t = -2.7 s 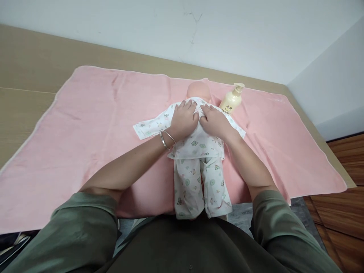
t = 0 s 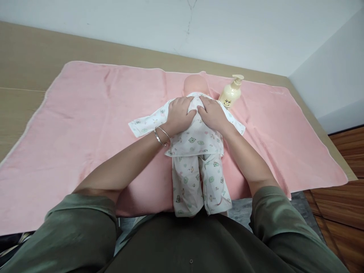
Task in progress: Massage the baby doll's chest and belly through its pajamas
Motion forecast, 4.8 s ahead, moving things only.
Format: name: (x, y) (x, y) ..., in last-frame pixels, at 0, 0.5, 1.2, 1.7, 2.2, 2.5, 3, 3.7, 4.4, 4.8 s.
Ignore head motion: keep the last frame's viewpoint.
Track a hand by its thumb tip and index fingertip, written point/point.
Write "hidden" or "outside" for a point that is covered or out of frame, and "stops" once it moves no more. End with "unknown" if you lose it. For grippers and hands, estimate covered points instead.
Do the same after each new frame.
left hand: (193, 110)/(195, 100) (194, 110)/(195, 99) (195, 112)/(194, 103) (196, 112)/(196, 101) (195, 111)/(196, 101) (191, 109)/(192, 100) (194, 111)/(195, 101) (198, 116)/(197, 105) (193, 110)/(192, 103) (194, 111)/(191, 102)
right hand: (199, 106)/(197, 98) (198, 106)/(197, 97) (199, 104)/(201, 100) (199, 104)/(200, 103) (199, 105)/(200, 96) (197, 114)/(193, 102) (199, 108)/(201, 96) (201, 108)/(200, 99) (200, 110)/(202, 102) (201, 107)/(199, 101)

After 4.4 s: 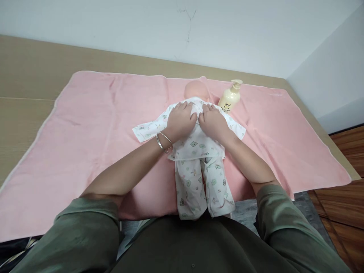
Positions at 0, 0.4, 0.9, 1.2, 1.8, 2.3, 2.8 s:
left hand: (194, 114)/(194, 107) (196, 115)/(193, 106) (195, 112)/(193, 103) (194, 112)/(193, 103) (191, 112)/(193, 103) (191, 112)/(192, 103) (205, 94)/(209, 88)
right hand: (201, 113)/(202, 105) (202, 110)/(200, 104) (200, 108)/(202, 101) (200, 109)/(201, 103) (202, 110)/(198, 98) (198, 113)/(196, 102) (225, 91)/(228, 70)

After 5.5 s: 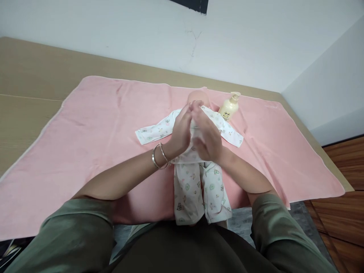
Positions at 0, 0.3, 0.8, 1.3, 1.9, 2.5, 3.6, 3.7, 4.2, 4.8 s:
left hand: (196, 113)/(202, 102) (190, 116)/(194, 108) (192, 120)/(197, 113) (193, 119)/(196, 112) (195, 121)/(196, 110) stops
right hand: (184, 133)/(178, 111) (198, 120)/(188, 117) (196, 123)/(195, 113) (199, 119)/(202, 111) (199, 118)/(202, 108) stops

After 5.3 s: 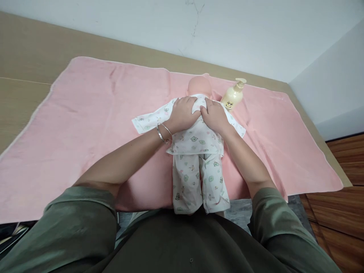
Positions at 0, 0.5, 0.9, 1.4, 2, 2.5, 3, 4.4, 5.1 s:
right hand: (201, 106)/(203, 98) (201, 108)/(200, 99) (201, 106)/(204, 99) (202, 105)/(204, 98) (201, 106)/(202, 99) (201, 104)/(203, 96) (201, 105)/(202, 98) (201, 108)/(203, 108) (205, 102)/(204, 108)

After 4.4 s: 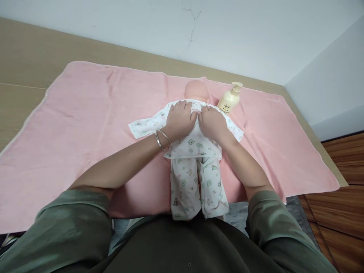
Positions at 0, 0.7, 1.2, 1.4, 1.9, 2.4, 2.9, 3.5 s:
baby doll in white patterned pajamas: (195, 145) (195, 145) (195, 145) (194, 145) (193, 145) (195, 146) (201, 149) (201, 149)
left hand: (194, 112)/(193, 107) (196, 118)/(195, 109) (194, 112)/(194, 106) (193, 112)/(193, 105) (191, 113)/(190, 103) (191, 113)/(193, 104) (196, 87)/(201, 92) (221, 74)/(225, 82)
right hand: (199, 112)/(200, 111) (203, 106)/(202, 112) (202, 109)/(201, 113) (203, 107)/(202, 108) (203, 110)/(197, 97) (200, 113)/(197, 104) (228, 91)/(225, 77) (223, 88)/(224, 80)

